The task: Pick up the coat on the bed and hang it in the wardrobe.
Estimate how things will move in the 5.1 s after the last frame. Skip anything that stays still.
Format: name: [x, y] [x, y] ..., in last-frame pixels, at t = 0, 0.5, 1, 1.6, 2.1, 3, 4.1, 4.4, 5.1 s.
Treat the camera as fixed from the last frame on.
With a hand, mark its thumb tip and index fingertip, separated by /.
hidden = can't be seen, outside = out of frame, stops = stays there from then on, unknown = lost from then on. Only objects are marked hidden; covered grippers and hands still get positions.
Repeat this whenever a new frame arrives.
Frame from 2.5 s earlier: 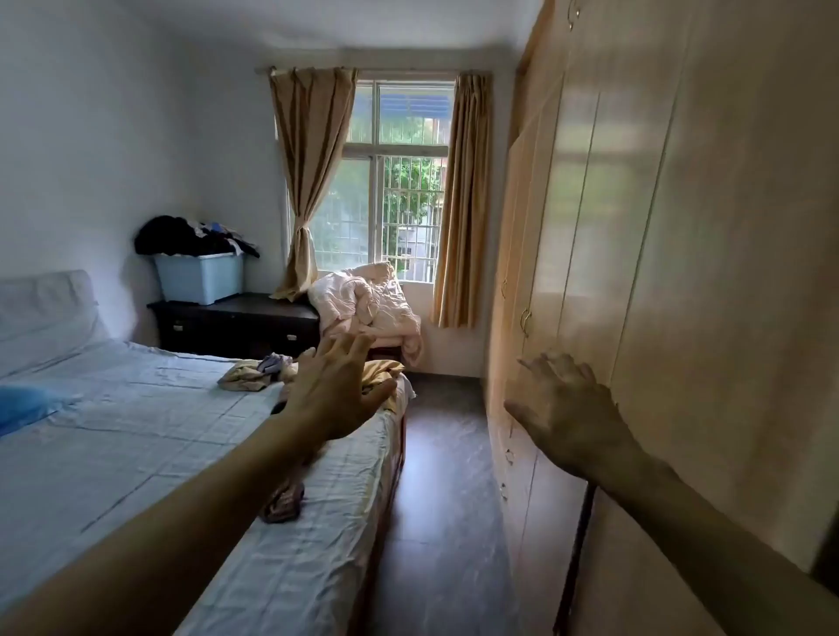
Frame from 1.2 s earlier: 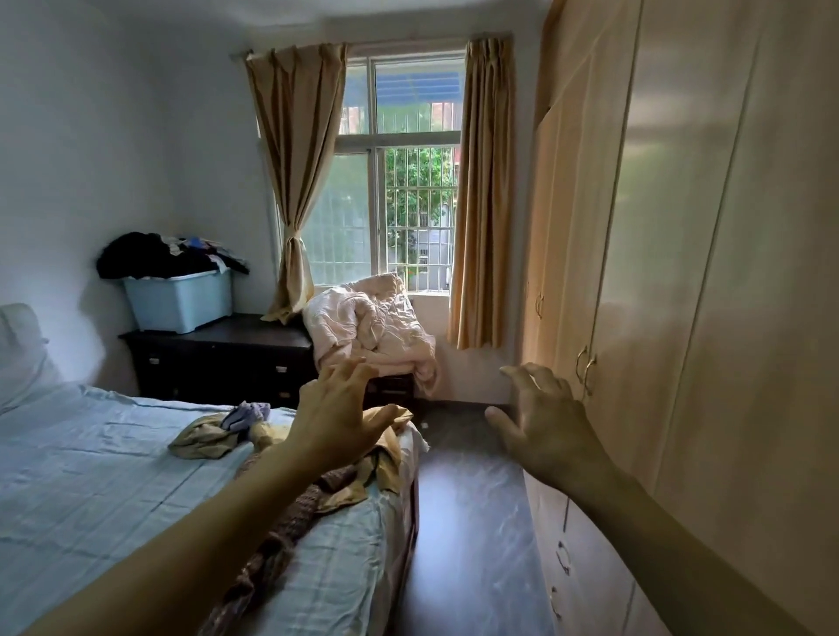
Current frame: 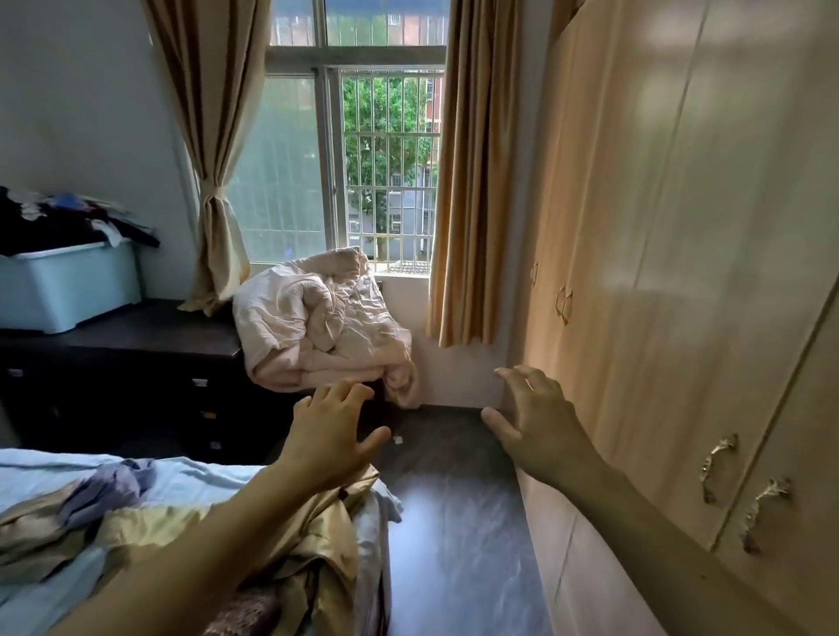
left hand: [388, 430]/[371, 394] [415, 339]/[400, 325] [404, 300]/[394, 290] [409, 276]/[398, 266] [382, 274]/[369, 267] [287, 281]/[270, 278] [166, 313]/[147, 316] [150, 335]/[127, 348] [162, 357]/[158, 382]
right hand: [482, 407]/[496, 367] [473, 330]/[481, 309] [446, 294]/[452, 278] [440, 273]/[441, 261] [408, 269]/[406, 259] [301, 269]/[292, 262] [179, 293]/[158, 287] [146, 318]/[121, 316] [116, 351]/[85, 365]

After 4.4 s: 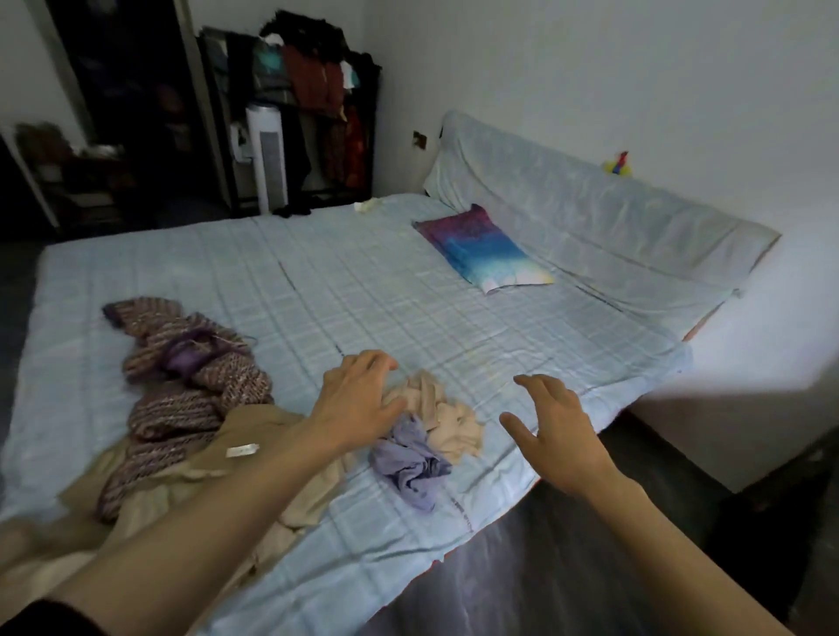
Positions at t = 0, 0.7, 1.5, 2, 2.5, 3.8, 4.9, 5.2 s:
khaki coat on a pink hanger: [197, 505] [197, 505] [197, 505] [221, 486] [230, 499] [200, 412] [167, 133] [215, 119]
left hand: [407, 396]/[394, 367] [254, 361]/[221, 355] [175, 414]/[160, 409] [208, 436]/[204, 437] [223, 449]/[222, 455] [178, 401]/[180, 381] [178, 191]/[179, 160] [234, 194]/[229, 179]
right hand: [504, 413]/[517, 375] [362, 339]/[356, 317] [257, 375]/[258, 359] [266, 422]/[270, 423] [277, 441]/[271, 440] [264, 368]/[255, 360] [234, 135]/[219, 125] [251, 128]/[235, 111]

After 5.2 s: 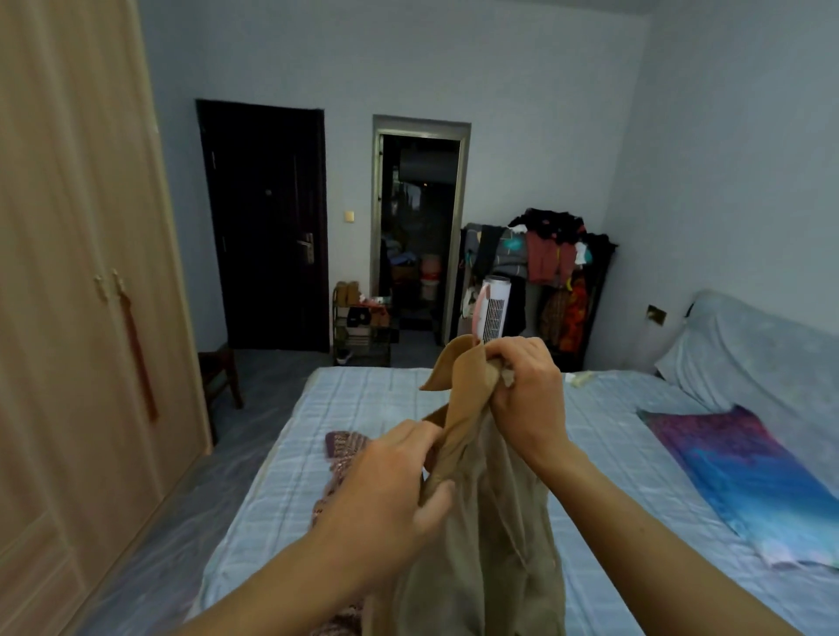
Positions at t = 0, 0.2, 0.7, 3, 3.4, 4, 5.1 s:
khaki coat on a pink hanger: [478, 525] [468, 525] [451, 448] [563, 479] [533, 464] [460, 431] [333, 565]
left hand: [461, 479]/[461, 456] [435, 436]/[450, 423] [376, 320]/[387, 303] [470, 344]/[474, 340] [403, 307]/[405, 302] [361, 280]/[377, 257] [184, 415]/[194, 363]
right hand: [495, 369]/[484, 355] [511, 359]/[500, 345] [502, 322]/[515, 308] unknown

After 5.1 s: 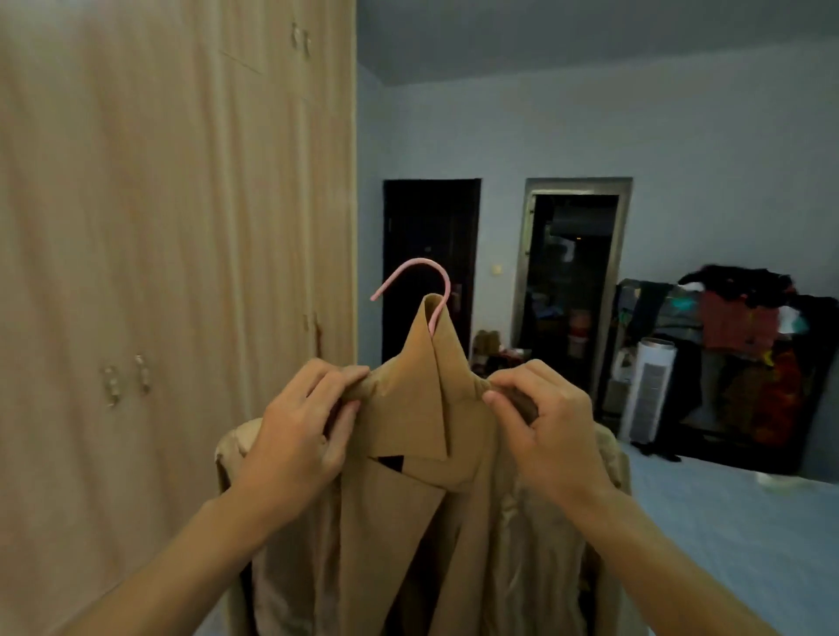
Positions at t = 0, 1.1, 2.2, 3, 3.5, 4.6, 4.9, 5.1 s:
khaki coat on a pink hanger: [426, 505] outside outside outside hidden hidden hidden hidden
right hand: [490, 392]/[485, 384] outside outside outside outside outside outside outside

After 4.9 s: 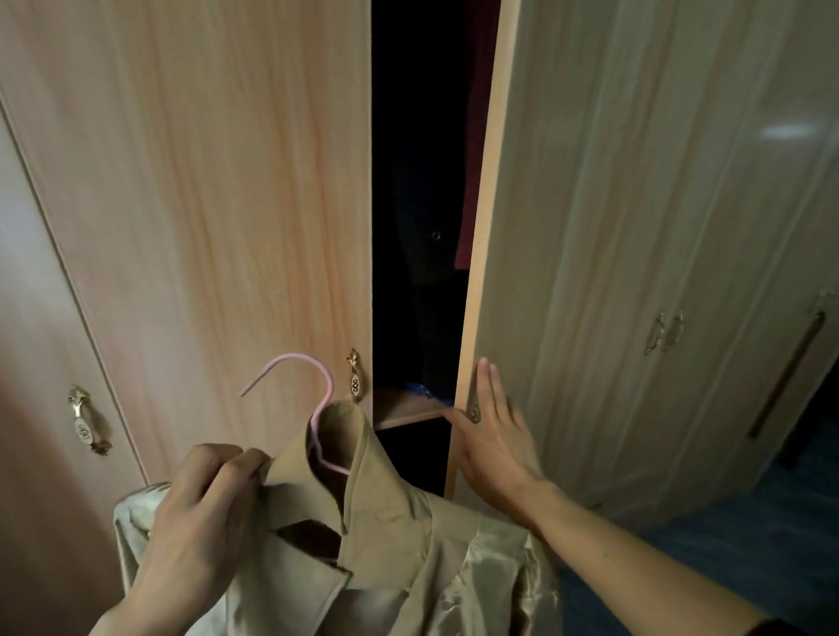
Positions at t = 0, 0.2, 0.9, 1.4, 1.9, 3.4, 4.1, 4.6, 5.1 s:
khaki coat on a pink hanger: [354, 557] [407, 605] outside outside [571, 614] [414, 396] [434, 356] [431, 391] [388, 499]
wooden wardrobe door with metal handle: [524, 262] [550, 275] [637, 266] [668, 257] [673, 231] stops
wooden wardrobe door with metal handle: [210, 243] [210, 243] [210, 243] [210, 243] [210, 243] [210, 243] [223, 142] [238, 143] [166, 134]
left hand: [257, 471]/[263, 452] [312, 503]/[312, 482] [470, 501]/[446, 478] [523, 504]/[496, 480] [488, 477]/[478, 457] [376, 278]/[375, 250] [369, 261]/[378, 230] [368, 280]/[390, 244] [294, 364]/[327, 309]
right hand: [467, 440]/[443, 400] [517, 474]/[497, 427] [686, 505]/[675, 441] [740, 489]/[767, 422] [696, 545]/[659, 467] [480, 348]/[481, 348] [474, 313]/[476, 311] [483, 333]/[478, 332] [479, 400]/[474, 391]

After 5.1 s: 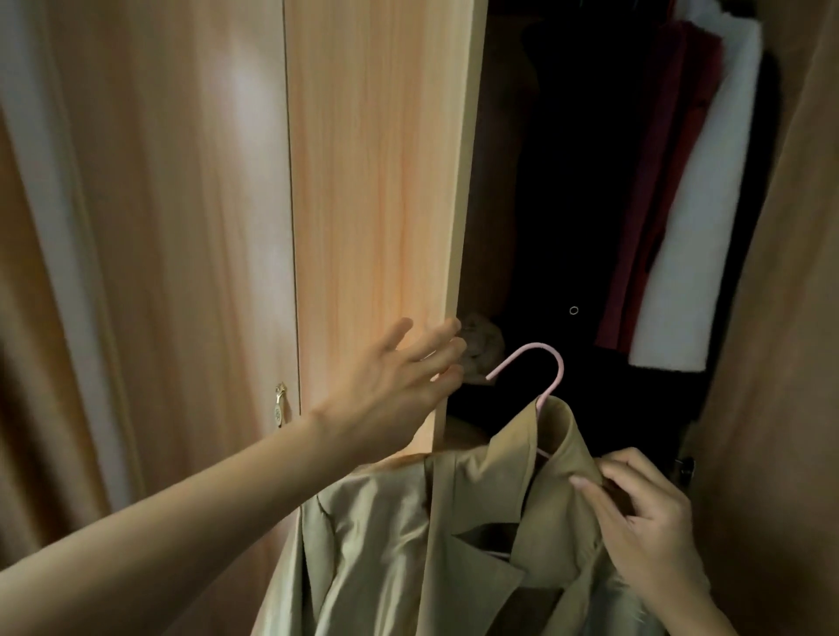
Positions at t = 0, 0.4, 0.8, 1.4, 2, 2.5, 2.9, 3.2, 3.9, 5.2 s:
khaki coat on a pink hanger: [472, 544] [383, 599] [317, 603] [294, 560] [426, 414] [482, 276] [469, 264] [494, 214] [500, 188] [473, 134]
wooden wardrobe door with metal handle: [374, 236] [222, 230] [119, 222] [139, 158] [139, 158] [139, 158] [139, 158] [139, 158] [139, 158] hidden
left hand: [419, 402]/[452, 364] [276, 423]/[304, 398] [130, 431]/[138, 408] [92, 429]/[134, 417] [335, 226]/[354, 224] [364, 25]/[380, 32] [390, 72]/[395, 62] [432, 23]/[436, 12] [459, 71]/[455, 58] [442, 47]/[444, 19]
right hand: [576, 480]/[576, 471] [503, 496]/[504, 484] [436, 467]/[437, 458] [414, 421]/[424, 417] [537, 236]/[552, 223] [645, 42]/[636, 16] [613, 93]/[620, 81] [632, 56]/[638, 46] [583, 88]/[588, 77] [523, 27]/[516, 24]

